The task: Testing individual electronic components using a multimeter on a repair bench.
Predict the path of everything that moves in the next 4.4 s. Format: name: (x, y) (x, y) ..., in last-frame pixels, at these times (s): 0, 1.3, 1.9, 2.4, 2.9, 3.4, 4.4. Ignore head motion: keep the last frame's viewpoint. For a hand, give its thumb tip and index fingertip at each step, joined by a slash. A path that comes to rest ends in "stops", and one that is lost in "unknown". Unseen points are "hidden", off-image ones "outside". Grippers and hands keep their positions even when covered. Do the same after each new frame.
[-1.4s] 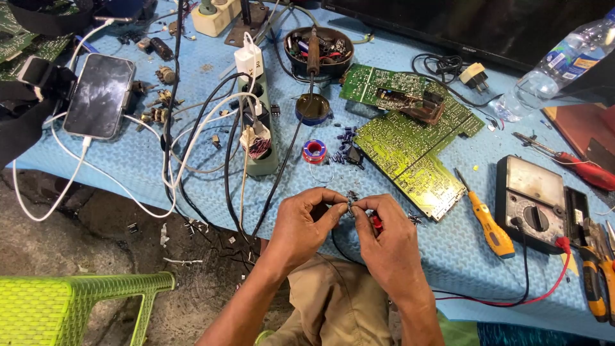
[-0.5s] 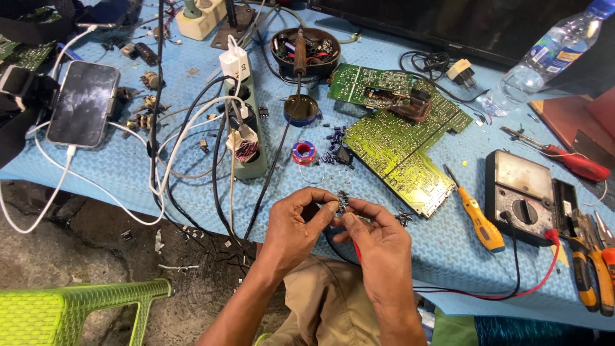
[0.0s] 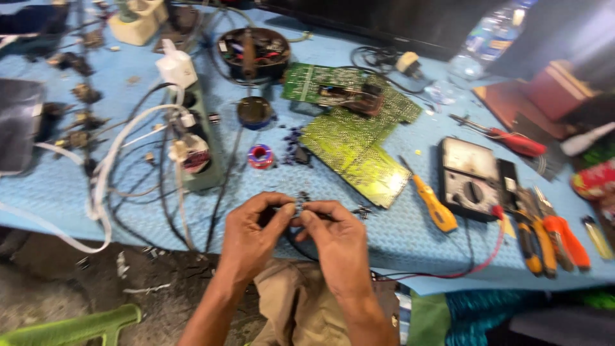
red multimeter test probe: hidden hidden (348, 200) (338, 202) (329, 203) (325, 212) hidden
black multimeter test probe: hidden (252, 209) (262, 213) (266, 213) stops
tiny black leaded component: (297, 207) (276, 195) hidden hidden hidden hidden hidden
left hand: (291, 208)/(293, 205) (267, 196)/(270, 191) (280, 198)/(283, 195) (283, 199)/(285, 194) (286, 204)/(290, 197) (289, 206)/(293, 196) (293, 206)/(295, 206)
right hand: (301, 215)/(302, 208) (283, 196)/(281, 192) (328, 194)/(327, 187) (309, 198)/(306, 195) (313, 200)/(310, 198) (302, 201)/(298, 203) (325, 211)/(315, 200)

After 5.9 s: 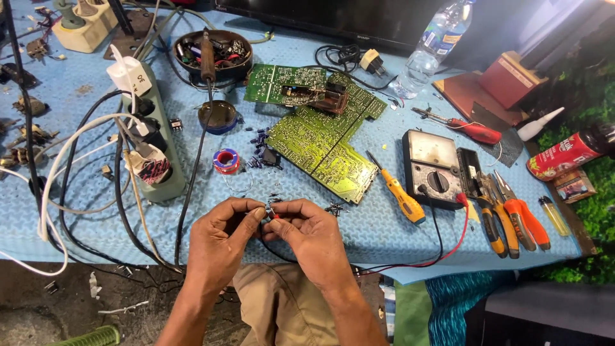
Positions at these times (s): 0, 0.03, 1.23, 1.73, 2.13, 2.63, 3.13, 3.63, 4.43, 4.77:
black analog multimeter: (432, 168) (432, 168) (432, 168) (432, 168) (432, 168) (432, 168) (432, 167) (450, 195) (437, 185) (440, 179)
yellow-handled screwdriver: (399, 192) (399, 192) (399, 192) (399, 192) (399, 192) (399, 192) (399, 192) (396, 190) (401, 155) (401, 155)
red multimeter test probe: (277, 218) (277, 218) hidden (308, 244) (292, 232) (274, 219) stops
black multimeter test probe: (236, 221) (236, 221) (222, 220) (240, 226) stops
left hand: (260, 213)/(264, 211) (260, 213)/(264, 212) (236, 204)/(242, 200) (267, 220)/(266, 207) (273, 230)/(281, 221) (271, 221)/(275, 222) (271, 221)/(271, 218) (270, 225)/(272, 224) stops
right hand: (271, 221)/(271, 210) (271, 222)/(270, 210) (268, 194)/(263, 189) (315, 220)/(303, 210) (279, 212)/(271, 210) (391, 175)/(416, 162) (400, 181)/(442, 158) (411, 221)/(462, 179) (405, 198)/(452, 173) (401, 187)/(447, 171)

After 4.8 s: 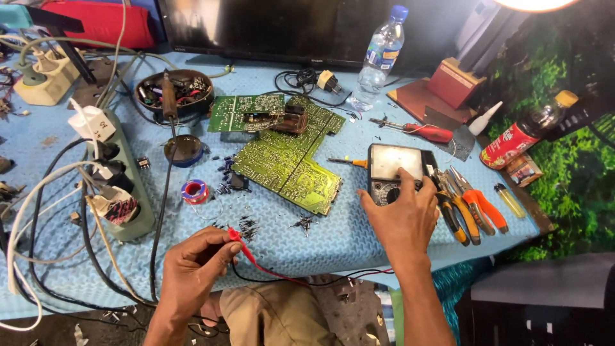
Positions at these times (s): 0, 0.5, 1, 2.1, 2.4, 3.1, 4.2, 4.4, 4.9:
red multimeter test probe: (240, 244) (236, 241) (240, 239) (273, 225) (258, 223) (266, 232) (259, 241) (256, 242) (248, 234)
black multimeter test probe: (211, 252) (211, 248) (215, 245) (208, 249) (214, 244) (233, 244) (210, 245) stops
tiny black leaded component: hidden hidden hidden hidden (246, 228) (242, 228) (237, 231) stops
left hand: (237, 247)/(239, 246) (233, 245)/(235, 242) (238, 244)/(239, 243) (205, 241)/(215, 230) (213, 237)/(216, 216) (236, 236)/(239, 229) (229, 232)/(231, 233) stops
right hand: (360, 193)/(400, 172) (403, 217)/(418, 193) unknown

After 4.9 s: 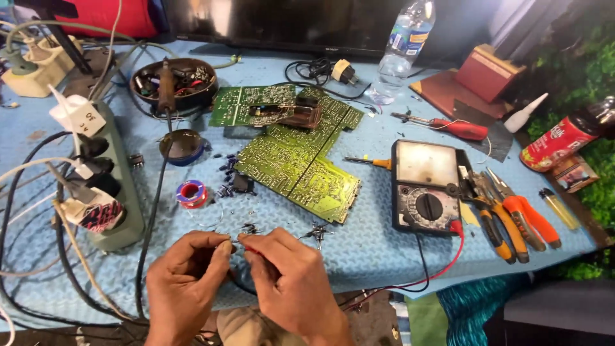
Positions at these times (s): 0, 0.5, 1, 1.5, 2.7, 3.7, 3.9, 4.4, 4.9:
red multimeter test probe: (250, 249) (258, 250) (277, 235) (276, 234) (276, 239) (275, 242) (264, 230) (265, 238) (270, 248)
tiny black leaded component: hidden hidden hidden (253, 233) (242, 232) (245, 235) (242, 232) stops
left hand: (227, 246)/(227, 246) (226, 245)/(226, 244) (215, 232)/(215, 230) (216, 233)/(215, 230) (236, 240)/(239, 231) (238, 242)/(241, 241) (237, 239)/(239, 241) (232, 237)/(237, 238) (231, 240)/(233, 237)
right hand: (248, 254)/(240, 240) (248, 252)/(243, 234) (267, 234)/(264, 232) (261, 237)/(263, 239) (259, 234)/(261, 238) (257, 238)/(259, 240) (265, 236)/(253, 228) (257, 244)/(249, 237) (256, 245)/(250, 238)

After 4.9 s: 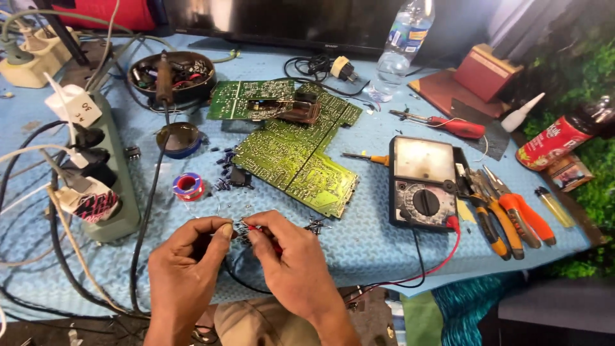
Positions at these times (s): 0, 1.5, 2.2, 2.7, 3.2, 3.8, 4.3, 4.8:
red multimeter test probe: (265, 237) (272, 228) (269, 229) (270, 229) (268, 225) (267, 224) (272, 229) (270, 230)
left hand: (226, 231)/(228, 228) (215, 225)/(214, 225) (217, 234)/(221, 226) (216, 233)/(221, 226) (221, 233)/(223, 222) (223, 233)/(225, 222) (229, 232)/(232, 224) (235, 237)/(237, 231)
right hand: (251, 234)/(245, 228) (260, 233)/(262, 234) (259, 233)/(250, 224) (255, 227)/(257, 226) (255, 222)/(263, 224) (254, 224)/(263, 229) (254, 228)/(254, 229) (254, 229)/(255, 231)

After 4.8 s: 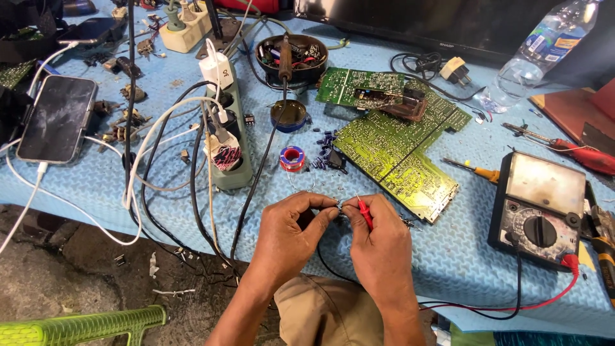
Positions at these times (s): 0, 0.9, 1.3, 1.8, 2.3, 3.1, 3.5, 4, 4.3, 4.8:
red multimeter test probe: (365, 213) (352, 207) (349, 210) (355, 211) (357, 212) (366, 224) (366, 220) (369, 225) stops
tiny black leaded component: (340, 207) (335, 200) (334, 201) (329, 202) (329, 202) (337, 205) (337, 204) (334, 206) stops
left hand: (335, 211)/(337, 207) (326, 204)/(328, 205) (326, 205)/(328, 206) (321, 206)/(321, 204) (320, 205)/(320, 204) (331, 210)/(331, 212) (330, 209)/(330, 211) stops
right hand: (350, 209)/(350, 211) (354, 213)/(343, 196) (350, 215)/(338, 203) (353, 212)/(342, 195) (353, 212)/(343, 197) (351, 213)/(340, 203) (353, 213)/(342, 202) (353, 212)/(342, 203) stops

